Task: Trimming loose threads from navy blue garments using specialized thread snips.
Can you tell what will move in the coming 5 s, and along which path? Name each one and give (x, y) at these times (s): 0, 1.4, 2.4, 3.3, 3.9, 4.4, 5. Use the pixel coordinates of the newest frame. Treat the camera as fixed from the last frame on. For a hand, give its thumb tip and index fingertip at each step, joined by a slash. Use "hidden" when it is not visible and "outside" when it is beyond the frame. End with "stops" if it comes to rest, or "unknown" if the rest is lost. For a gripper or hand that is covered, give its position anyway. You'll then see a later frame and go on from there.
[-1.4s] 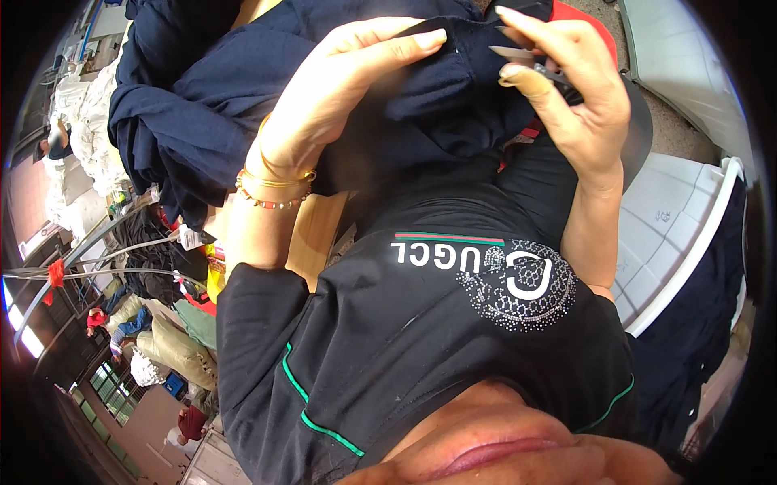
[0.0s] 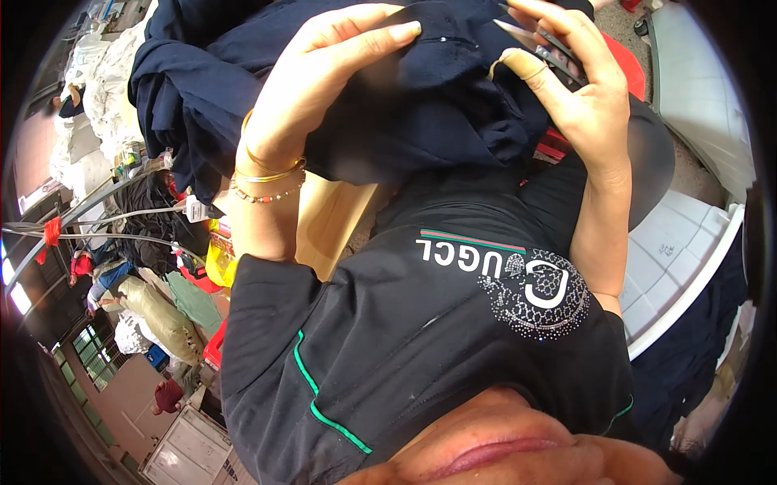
navy blue garment: (407, 103) (387, 103) (346, 85) (371, 87) (375, 91) (387, 88) (376, 84)
metal thread snips: (543, 51) hidden (519, 75) (421, 38) (409, 33) (413, 34) (445, 73)
left hand: (375, 35)/(398, 17) outside outside (396, 70)/(357, 34) (392, 59)/(352, 43) (390, 67)/(358, 43) (355, 58)/(360, 30)
right hand: (501, 52)/(512, 4) (570, 37)/(573, 7) (479, 80)/(493, 43) (426, 45)/(419, 11) (409, 42)/(402, 15) (414, 41)/(407, 15) (441, 78)/(437, 56)

